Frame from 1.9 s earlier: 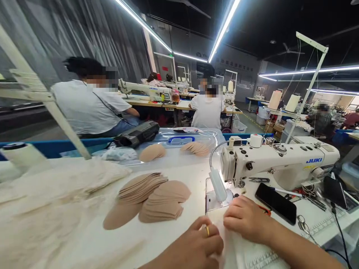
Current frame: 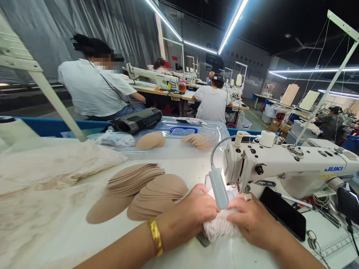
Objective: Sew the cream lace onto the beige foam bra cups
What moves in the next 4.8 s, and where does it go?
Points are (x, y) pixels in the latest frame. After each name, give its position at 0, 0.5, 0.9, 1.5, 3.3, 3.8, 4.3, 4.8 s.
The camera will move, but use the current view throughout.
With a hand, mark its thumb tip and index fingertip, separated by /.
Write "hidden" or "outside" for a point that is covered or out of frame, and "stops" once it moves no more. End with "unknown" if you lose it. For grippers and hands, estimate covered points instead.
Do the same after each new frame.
beige foam cup with cream lace: (221, 220) (223, 218) (229, 209) (221, 220) (228, 208) (226, 205) (222, 202) (214, 186)
left hand: (206, 215)/(209, 227) (215, 211)/(212, 227) unknown
right hand: (236, 217)/(229, 226) (239, 218)/(234, 227) (244, 205)/(235, 207) (230, 224)/(220, 214) (242, 200)/(231, 200) (240, 215)/(232, 220) (239, 213)/(230, 216) (239, 211)/(230, 215)

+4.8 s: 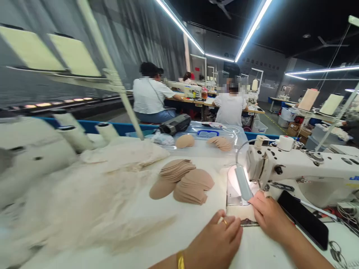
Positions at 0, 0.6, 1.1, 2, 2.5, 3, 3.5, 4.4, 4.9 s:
cream lace piece: hidden (149, 241) (178, 237) (215, 264) (213, 244) (219, 257) (218, 260) (214, 199) (215, 201)
beige foam bra cup: hidden hidden hidden hidden (199, 173) (218, 235) outside (231, 212) (233, 210)
left hand: (233, 237)/(239, 234) (143, 232)/(144, 244) (162, 227)/(154, 241) (212, 232)/(201, 240) (210, 177)/(206, 174) (215, 226)/(203, 237) outside/(232, 245) (225, 212)/(226, 223) (227, 214)/(230, 224)
right hand: (257, 207)/(249, 209) (252, 217)/(244, 221) outside/(206, 257) (237, 215)/(235, 226) (234, 211)/(234, 220) (243, 212)/(233, 221) (233, 257)/(225, 261) (251, 211)/(242, 216) (252, 212)/(244, 216)

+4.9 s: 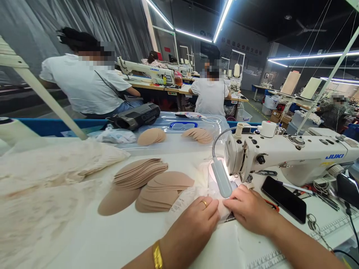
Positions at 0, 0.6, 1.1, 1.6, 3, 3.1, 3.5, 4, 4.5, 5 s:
cream lace piece: (194, 202) (193, 201) (193, 200) (191, 187) (200, 243) (187, 262) outside outside outside (192, 264)
beige foam bra cup: (216, 207) (218, 207) (219, 207) (218, 195) (211, 249) outside outside outside outside (217, 265)
left hand: (209, 214)/(213, 223) (208, 214)/(217, 217) (219, 212)/(221, 217) (220, 197)/(224, 201) unknown
right hand: (236, 206)/(228, 211) (239, 210)/(231, 215) (238, 210)/(232, 215) (237, 203)/(233, 207) (216, 257)/(220, 224) outside/(221, 244) (229, 263)/(228, 226) (228, 268)/(228, 224) outside/(230, 220) outside/(232, 220)

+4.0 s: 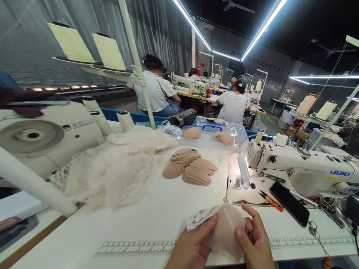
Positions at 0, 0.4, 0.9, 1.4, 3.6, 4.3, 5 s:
cream lace piece: (213, 223) (213, 222) (215, 219) (238, 211) (238, 198) (237, 193) (233, 180)
beige foam bra cup: (228, 230) (229, 228) (231, 225) (237, 204) (239, 193) (239, 192) (237, 195)
left hand: (218, 213)/(219, 202) (221, 212)/(223, 207) (227, 207)/(229, 205) (232, 222)/(234, 220) unknown
right hand: (238, 228)/(239, 207) (235, 232)/(241, 205) (234, 232)/(243, 205) (243, 201)/(240, 205) (254, 194)/(247, 197) (253, 187)/(248, 187) (256, 188)/(249, 192)

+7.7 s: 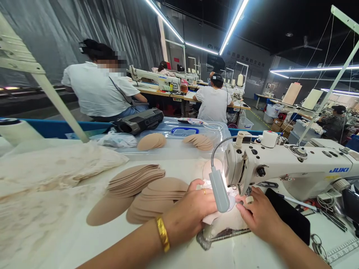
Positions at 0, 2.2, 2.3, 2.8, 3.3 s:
cream lace piece: (216, 197) (210, 190) (209, 189) (210, 184) (197, 194)
beige foam bra cup: (220, 208) (217, 197) (216, 193) (215, 183) (214, 198)
right hand: (240, 205)/(235, 204) (238, 215)/(234, 223) (238, 212)/(235, 220) (236, 211)/(234, 216) (237, 211)/(230, 211)

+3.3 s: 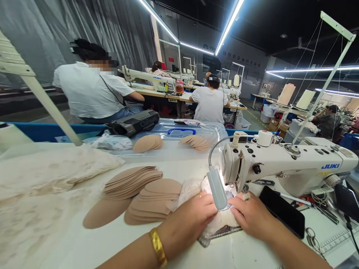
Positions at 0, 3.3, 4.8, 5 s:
cream lace piece: (195, 194) hidden (128, 261) (131, 259)
orange thread snips: hidden (260, 221) outside outside
right hand: (235, 209)/(228, 210) (266, 226)/(262, 221) outside outside

